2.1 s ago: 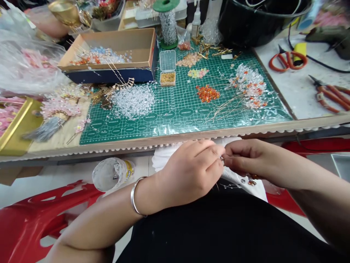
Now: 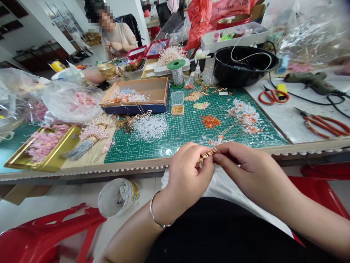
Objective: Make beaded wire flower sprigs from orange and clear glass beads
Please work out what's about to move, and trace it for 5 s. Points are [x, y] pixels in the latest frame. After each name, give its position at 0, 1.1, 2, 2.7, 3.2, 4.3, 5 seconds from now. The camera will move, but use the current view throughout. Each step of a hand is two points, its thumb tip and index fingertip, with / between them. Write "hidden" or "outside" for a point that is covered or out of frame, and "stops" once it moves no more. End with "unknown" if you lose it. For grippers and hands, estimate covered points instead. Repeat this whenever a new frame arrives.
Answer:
gold ornament with orange and clear beaded wire sprig: [208, 152] [206, 137] [203, 131] [204, 123] [200, 117] [207, 130] [222, 133]
left hand: [208, 156]/[212, 155] [202, 140]/[207, 140] [196, 138]/[202, 135] [194, 127]/[203, 121] [199, 119]/[201, 121] [196, 133]/[206, 125] [201, 142]/[211, 133]

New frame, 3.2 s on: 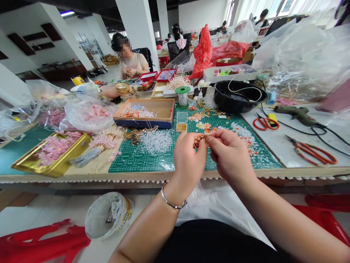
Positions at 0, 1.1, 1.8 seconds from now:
gold ornament with orange and clear beaded wire sprig: [203, 137] [210, 148] [222, 151]
left hand: [202, 138]/[204, 140] [200, 149]/[209, 145] [205, 157]/[213, 151]
right hand: [205, 136]/[209, 141] [216, 149]/[216, 159] [221, 157]/[221, 162]

